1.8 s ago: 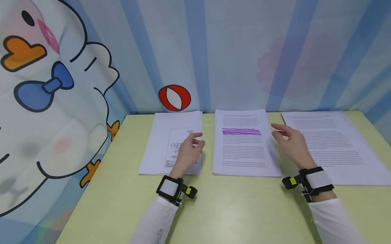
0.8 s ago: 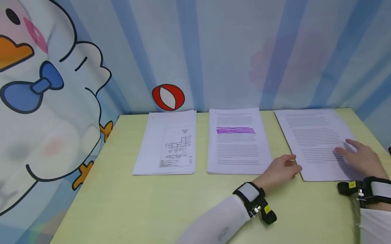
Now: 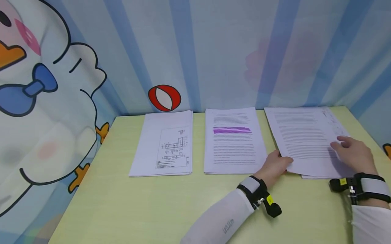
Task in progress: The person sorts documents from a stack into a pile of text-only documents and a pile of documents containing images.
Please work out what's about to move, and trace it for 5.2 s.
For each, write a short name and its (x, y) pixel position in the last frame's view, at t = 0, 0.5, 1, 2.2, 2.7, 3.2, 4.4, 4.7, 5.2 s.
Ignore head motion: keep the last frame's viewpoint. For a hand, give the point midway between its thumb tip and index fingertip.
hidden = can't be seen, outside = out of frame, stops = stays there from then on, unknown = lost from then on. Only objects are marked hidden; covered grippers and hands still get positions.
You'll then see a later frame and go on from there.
text-only sheet: (307, 140) (300, 136) (283, 120) (235, 138) stops
technical drawing sheet: (334, 123) (334, 123) (334, 123) (334, 123) (334, 123) (334, 123) (317, 141) (315, 141) (313, 141)
left hand: (286, 153) (276, 151) (254, 139) (210, 146) (207, 148) (216, 137) (284, 151) stops
right hand: (327, 139) (314, 136) (301, 126) (256, 133) (258, 136) (269, 130) (331, 141) stops

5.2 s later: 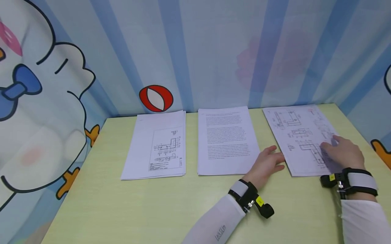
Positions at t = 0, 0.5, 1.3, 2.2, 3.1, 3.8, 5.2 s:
technical drawing sheet: (304, 138) (294, 138) (277, 120) (197, 118) (158, 142) stops
left hand: (274, 149) (274, 148) (250, 139) (174, 134) (136, 149) (131, 145) (252, 146)
right hand: (320, 139) (313, 137) (291, 126) (217, 127) (182, 141) (180, 136) (300, 121)

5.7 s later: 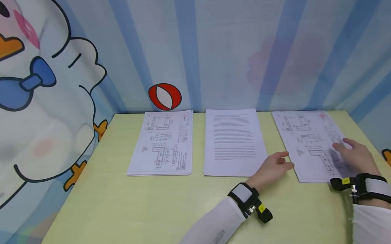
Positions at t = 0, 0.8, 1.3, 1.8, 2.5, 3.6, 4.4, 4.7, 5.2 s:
technical drawing sheet: (316, 144) (311, 143) (301, 141) (291, 127) (238, 116) (170, 128) (164, 140) stops
left hand: (284, 155) (279, 151) (278, 152) (262, 143) (210, 127) (146, 137) (140, 146) (140, 144) (166, 128)
right hand: (331, 139) (326, 144) (317, 138) (306, 131) (255, 125) (194, 135) (188, 141) (183, 142) (208, 129)

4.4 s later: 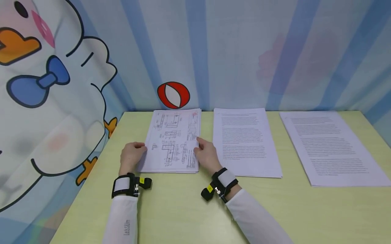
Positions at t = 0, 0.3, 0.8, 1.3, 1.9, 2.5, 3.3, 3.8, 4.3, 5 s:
text-only sheet: (328, 146) (328, 146) (328, 146) (328, 146) (328, 146) (328, 146) (323, 146) (315, 142) (304, 126) (260, 118)
left hand: (148, 144) (148, 142) (174, 127) (222, 130) (275, 152) (297, 157) (292, 152) (288, 152) (273, 143) (231, 134)
right hand: (195, 140) (191, 141) (216, 129) (262, 121) (316, 126) (345, 138) (344, 142) (332, 139) unknown

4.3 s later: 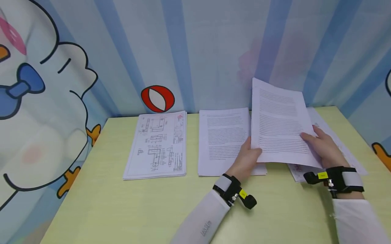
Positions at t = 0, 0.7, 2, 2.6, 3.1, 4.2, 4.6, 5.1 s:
text-only sheet: (283, 123) (242, 118) (228, 140) stops
technical drawing sheet: (330, 132) (330, 132) (330, 132) (330, 132) (330, 132) (306, 141) (299, 138) (292, 134)
left hand: (256, 141) (216, 135) (201, 147) (204, 138) (252, 150) (273, 149) (271, 147) (268, 149)

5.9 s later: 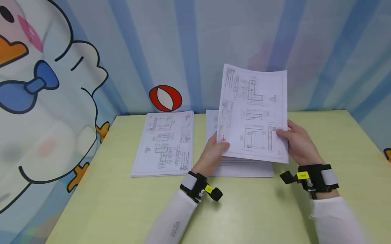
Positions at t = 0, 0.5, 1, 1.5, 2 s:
technical drawing sheet: (254, 115) (216, 111) (181, 125) (165, 136) (165, 141)
left hand: (226, 134) (189, 128) (157, 137) (143, 147) (142, 149)
right hand: (269, 122) (236, 122) (204, 133) (190, 140) (187, 144)

